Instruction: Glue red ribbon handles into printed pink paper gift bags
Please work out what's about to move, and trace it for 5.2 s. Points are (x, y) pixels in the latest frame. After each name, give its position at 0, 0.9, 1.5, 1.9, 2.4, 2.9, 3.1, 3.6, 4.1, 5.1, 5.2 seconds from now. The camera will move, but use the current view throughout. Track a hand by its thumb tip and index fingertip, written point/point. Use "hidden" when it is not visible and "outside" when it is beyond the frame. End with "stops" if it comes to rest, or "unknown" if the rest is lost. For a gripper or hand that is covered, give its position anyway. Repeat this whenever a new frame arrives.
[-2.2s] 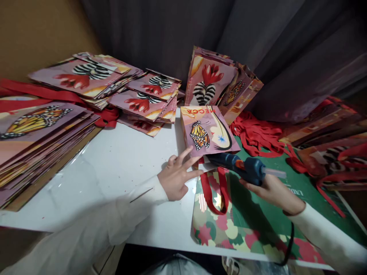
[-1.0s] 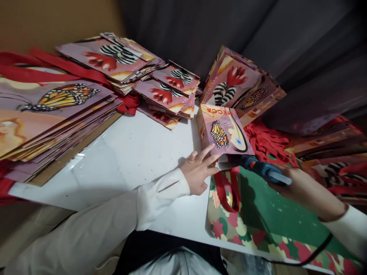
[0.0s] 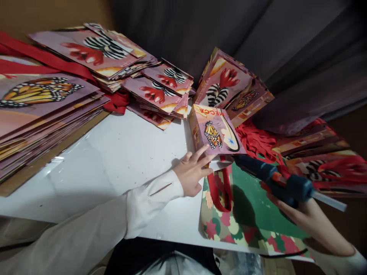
blue hot glue gun: (281, 183) (244, 167) (248, 166) (248, 166) (253, 167) (258, 168) (260, 168) (259, 167) hidden hidden (282, 186)
left hand: (197, 183)/(212, 172) (189, 179)/(211, 170) (188, 177)/(210, 170) (188, 178)/(210, 170) (188, 179)/(211, 170) (192, 180)/(212, 171) (193, 180)/(212, 172) (196, 183)/(211, 173) stops
right hand: (271, 195)/(270, 188) (241, 183)/(240, 180) (245, 183)/(241, 177) (247, 184)/(245, 180) (252, 184)/(250, 181) unknown

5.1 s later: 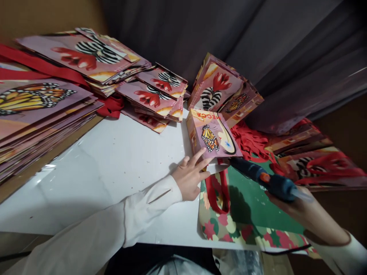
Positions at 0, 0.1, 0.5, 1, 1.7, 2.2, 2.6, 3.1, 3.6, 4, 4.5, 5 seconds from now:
blue hot glue gun: hidden (274, 183) (264, 179) (244, 173) (237, 174) (241, 173) (255, 179) (281, 190) (267, 184) stops
left hand: (195, 186)/(209, 176) (195, 186)/(210, 175) (192, 184)/(209, 175) (191, 181)/(209, 173) (190, 181)/(212, 174) (190, 182)/(211, 174) (190, 181)/(211, 174) (207, 169)/(210, 166) (204, 168)/(206, 145) stops

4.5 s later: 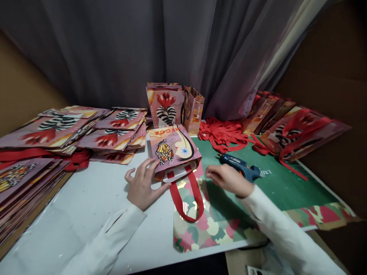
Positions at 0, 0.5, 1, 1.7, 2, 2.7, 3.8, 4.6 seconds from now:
left hand: (168, 180)/(160, 161) (169, 180)/(160, 161) (166, 174)/(154, 158) (173, 187)/(175, 175) (172, 186)/(173, 173) (171, 177)/(170, 177) (171, 177)/(172, 173) (170, 178)/(172, 171)

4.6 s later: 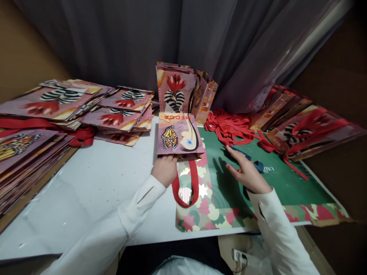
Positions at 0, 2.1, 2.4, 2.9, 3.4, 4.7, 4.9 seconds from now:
red ribbon handle: (185, 186) (185, 182) (186, 180) (186, 174) (189, 173) (186, 177) (185, 176)
right hand: (227, 163)/(224, 148) (191, 159)/(188, 154) (194, 158)/(189, 152) (199, 152)/(192, 149) (208, 159)/(204, 155) (199, 159)/(192, 155) (198, 155)/(193, 153)

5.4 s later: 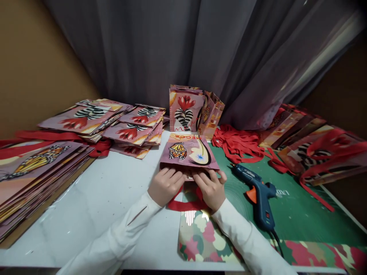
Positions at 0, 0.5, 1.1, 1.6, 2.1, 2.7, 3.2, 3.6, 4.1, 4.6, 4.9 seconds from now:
red ribbon handle: (187, 199) (190, 196) (191, 193) (192, 191) (194, 192) (194, 191) (195, 191) (196, 194) (197, 193) stops
left hand: (184, 176)/(185, 177) (178, 174)/(181, 173) (174, 172)/(177, 173) (170, 171)/(177, 172) (172, 172)/(180, 172) (176, 172)/(179, 170) (178, 173)/(182, 171) (179, 175)/(183, 174) (182, 177)/(186, 176) (178, 174)/(186, 173) (177, 173)/(185, 171)
right hand: (197, 179)/(191, 173) (203, 179)/(197, 176) (210, 176)/(201, 171) (211, 176)/(202, 164) (213, 172)/(205, 169) (218, 173)/(205, 165) (217, 171)/(212, 174) (210, 172)/(207, 178) (209, 175)/(207, 173) (213, 174)/(214, 178) (220, 174)/(220, 171)

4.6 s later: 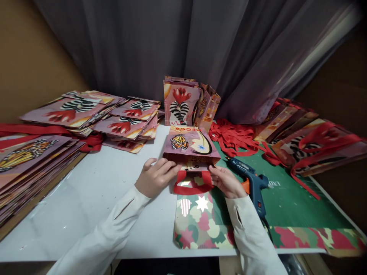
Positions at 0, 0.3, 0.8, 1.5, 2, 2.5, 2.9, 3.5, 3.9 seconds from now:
pink butterfly paper gift bag: (189, 144) (189, 143) (186, 143) (178, 147) (181, 146) (184, 144) stops
red ribbon handle: (193, 184) (193, 184) (191, 183) (185, 188) (185, 188) (184, 184) (187, 183) (185, 187) (188, 189)
left hand: (173, 167)/(181, 166) (172, 166)/(180, 164) (171, 168)/(177, 166) (180, 173)/(184, 170) (174, 172)/(177, 170) (165, 168)/(173, 167) (166, 169)/(172, 167) (172, 172)/(179, 169) (174, 175)/(182, 172)
right hand: (208, 167)/(209, 170) (214, 167)/(215, 164) (218, 176)/(208, 168) (190, 175)/(185, 171) (196, 173)/(191, 170) (206, 168)/(198, 166) (211, 167)/(203, 165) (202, 171)/(193, 167) (200, 174)/(195, 174)

